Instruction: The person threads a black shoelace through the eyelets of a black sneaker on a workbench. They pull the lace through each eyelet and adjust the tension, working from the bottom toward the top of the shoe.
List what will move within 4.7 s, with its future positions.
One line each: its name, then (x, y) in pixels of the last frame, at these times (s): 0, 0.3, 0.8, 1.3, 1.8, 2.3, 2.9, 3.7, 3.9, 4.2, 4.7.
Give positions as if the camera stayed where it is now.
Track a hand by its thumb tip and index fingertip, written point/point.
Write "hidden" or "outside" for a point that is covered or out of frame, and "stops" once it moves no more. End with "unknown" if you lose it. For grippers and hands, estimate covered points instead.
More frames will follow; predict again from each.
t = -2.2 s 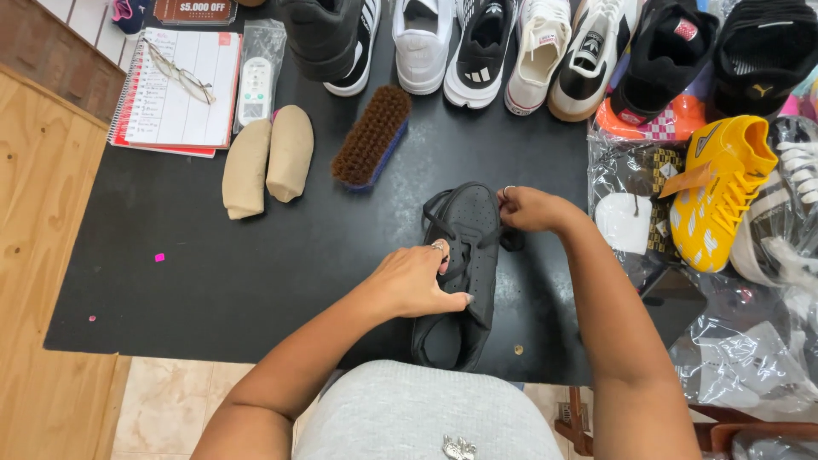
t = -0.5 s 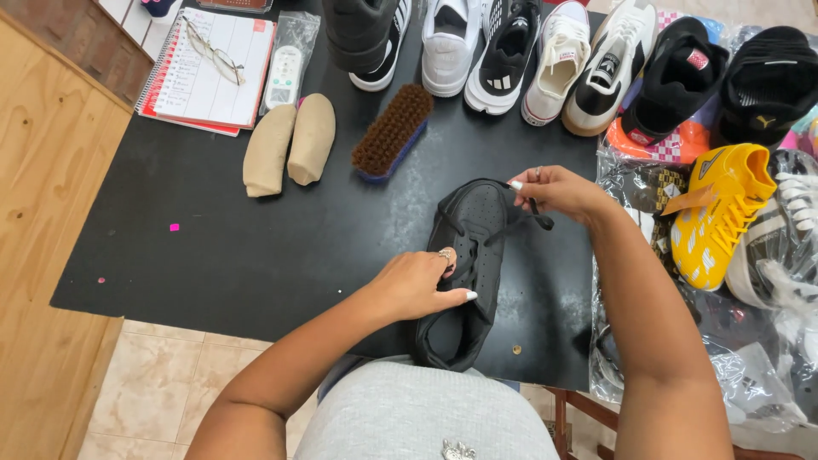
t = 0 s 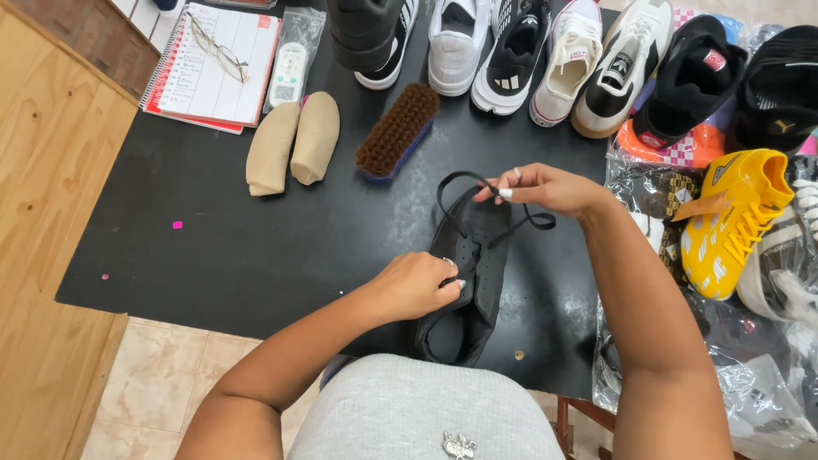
black sneaker: (467, 275) (467, 274) (464, 274) (464, 277) (468, 280) (468, 273) (471, 270) (471, 263) (468, 260) stops
black shoelace: (483, 239) (483, 242) (464, 295) (458, 268) (473, 247) (473, 241) (472, 234) (476, 249) (475, 252) (479, 260) (477, 272)
left hand: (458, 282)/(436, 295) (454, 295)/(429, 311) (427, 402)/(377, 383) (435, 303)/(414, 269) (461, 275)/(445, 278) (466, 271)/(443, 276) (485, 228)/(454, 220) (467, 286)/(441, 301) (468, 291)/(441, 310) (480, 311)/(438, 313) (477, 337)/(441, 332)
right hand: (505, 191)/(503, 202) (500, 197)/(503, 211) (502, 200)/(514, 207) (494, 208)/(501, 224) (493, 205)/(499, 221) (495, 188)/(498, 207) (492, 200)/(495, 214) (494, 214)/(496, 222) (495, 216)/(496, 224) (493, 217)/(503, 230) (481, 222)/(496, 232)

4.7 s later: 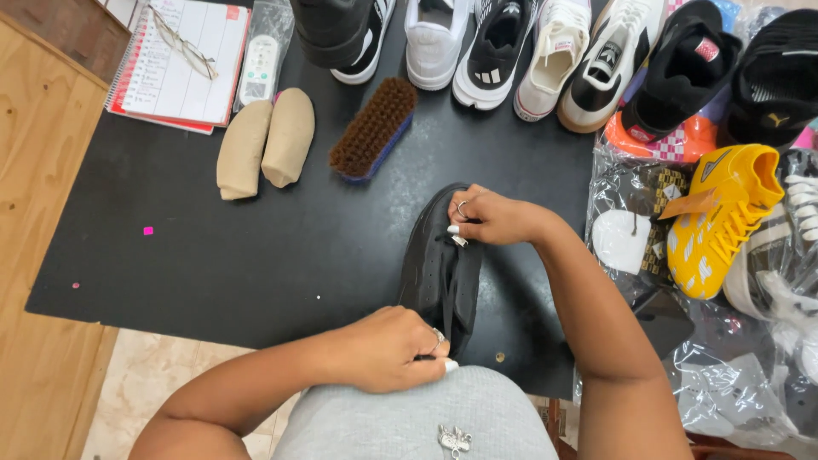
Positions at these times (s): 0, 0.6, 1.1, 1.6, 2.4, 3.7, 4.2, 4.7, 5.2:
black shoelace: (449, 291) (445, 279) (443, 286) (430, 300) (436, 266) (444, 270) (437, 281) (402, 304) (407, 299)
left hand: (443, 365)/(405, 361) (447, 324)/(416, 301) (443, 339)/(427, 340) (411, 343)/(391, 352) (432, 321)/(437, 264) (426, 308)/(422, 286) (416, 302)/(406, 299) (456, 254)/(452, 246) (460, 245)/(448, 247)
right hand: (456, 235)/(472, 245) (447, 239)/(460, 246) (448, 241)/(458, 248) (449, 232)/(456, 238) (449, 263)/(457, 249) (472, 243)/(485, 262) (495, 245)/(486, 247) (443, 313)/(470, 269) (449, 316)/(464, 274)

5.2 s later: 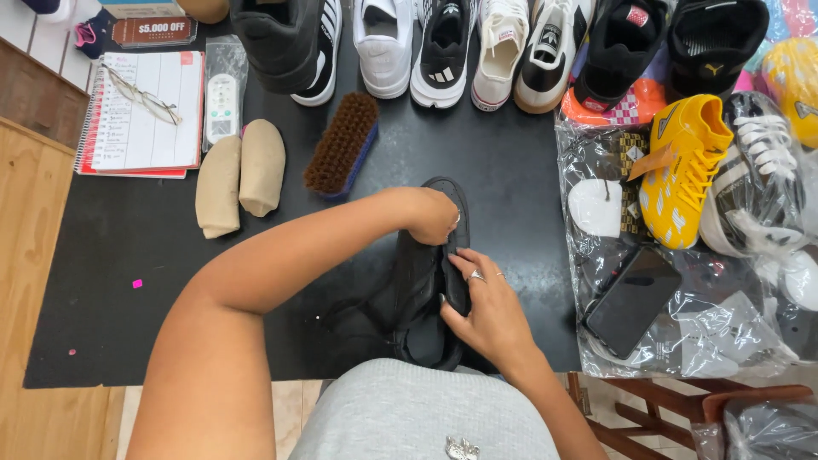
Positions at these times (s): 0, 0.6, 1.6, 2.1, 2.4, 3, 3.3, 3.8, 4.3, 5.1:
black shoelace: (403, 296) (407, 294) (402, 295) (403, 294) (401, 296) (431, 264) (427, 273) (422, 287) (404, 298) (434, 255)
left hand: (444, 234)/(433, 238) (438, 227)/(429, 237) (434, 219)/(431, 232) (438, 224)/(433, 238) (436, 221)/(434, 234) (413, 308)/(400, 316) (417, 327)/(398, 337) (407, 344)/(377, 362) (371, 372)/(332, 375) (433, 287)/(401, 287)
right hand: (445, 303)/(452, 260) (457, 300)/(453, 265) (443, 234)/(459, 238) (454, 229)/(453, 238) (453, 219)/(455, 230) (443, 257)/(457, 243) (440, 270)/(454, 242) (448, 268)/(445, 233) (452, 262)/(443, 230) (449, 238)/(436, 232)

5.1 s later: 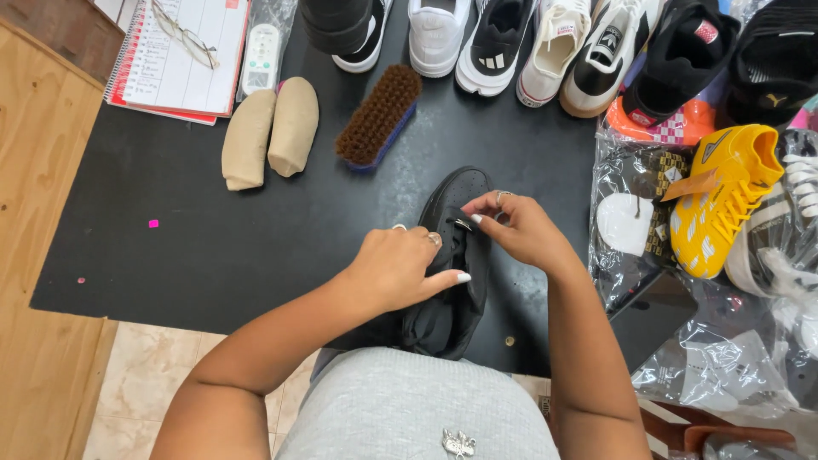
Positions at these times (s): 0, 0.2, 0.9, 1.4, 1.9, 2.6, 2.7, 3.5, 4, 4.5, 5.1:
black shoelace: (461, 240) (458, 240) (461, 248) (452, 234) (460, 233) (461, 233) (462, 234) (462, 246) (460, 257) (460, 268) (455, 253)
left hand: (458, 272)/(423, 267) (456, 272)/(428, 279) (465, 289)/(434, 301) (456, 300)/(440, 280) (447, 292)/(436, 285) (448, 293)/(438, 282) (449, 295)/(439, 284) (462, 282)/(432, 298) (469, 314)/(438, 330) (461, 334)/(422, 338) (431, 284)/(436, 241)
right hand: (479, 226)/(467, 218) (465, 232)/(461, 219) (466, 235)/(467, 223) (448, 222)/(460, 225) (469, 215)/(471, 226) (462, 214)/(464, 228) (462, 214)/(464, 227) (463, 211)/(471, 223) (462, 211)/(468, 226) (464, 198)/(464, 218) (495, 241)/(498, 203)

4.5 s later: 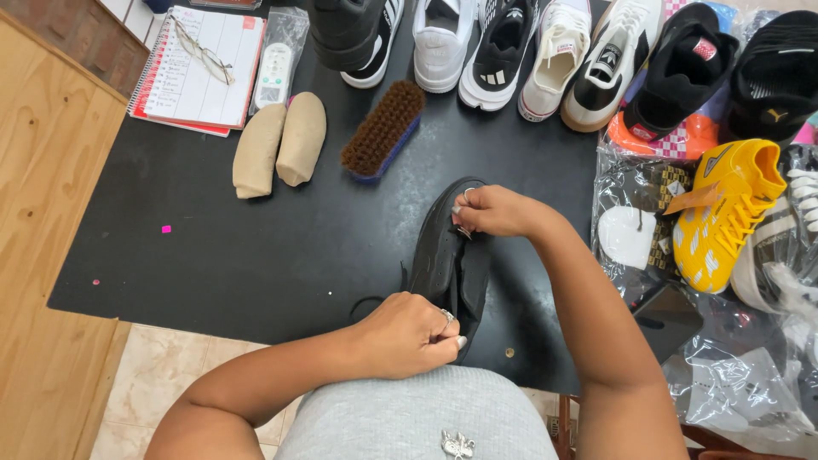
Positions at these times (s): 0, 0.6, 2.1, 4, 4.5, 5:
black shoelace: (455, 279) (450, 264) (444, 273) (603, 274) (595, 286) (482, 250)
left hand: (454, 343)/(415, 347) (426, 294)/(431, 252) (442, 317)/(430, 282) (476, 245)/(471, 245) (469, 244)/(468, 242) (457, 261)/(454, 264)
right hand: (461, 211)/(462, 230) (491, 252)/(494, 215) (468, 298)/(495, 262) unknown

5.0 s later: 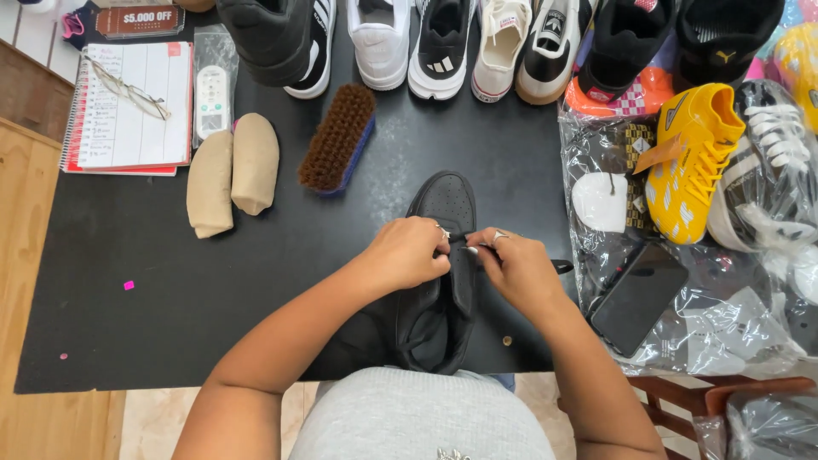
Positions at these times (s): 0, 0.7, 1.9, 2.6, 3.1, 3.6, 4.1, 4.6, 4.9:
black shoelace: (468, 241) (467, 241) (503, 248) (505, 247) (519, 260) (517, 259) (503, 262) (475, 247) (448, 267)
left hand: (444, 257)/(442, 261) (450, 255)/(454, 251) (454, 255)/(454, 251) (455, 253)/(453, 255) (447, 252)/(445, 263) (456, 254)/(452, 262) (458, 251)/(443, 269) (439, 298)/(433, 314) (401, 279)/(392, 300)
right hand: (479, 248)/(471, 245) (475, 237)/(477, 243) (467, 242)/(460, 243) (471, 247)/(469, 245) (449, 295)/(461, 243) (472, 287)/(472, 245) (475, 289)/(472, 250) (481, 287)/(490, 240) (468, 288)/(474, 239)

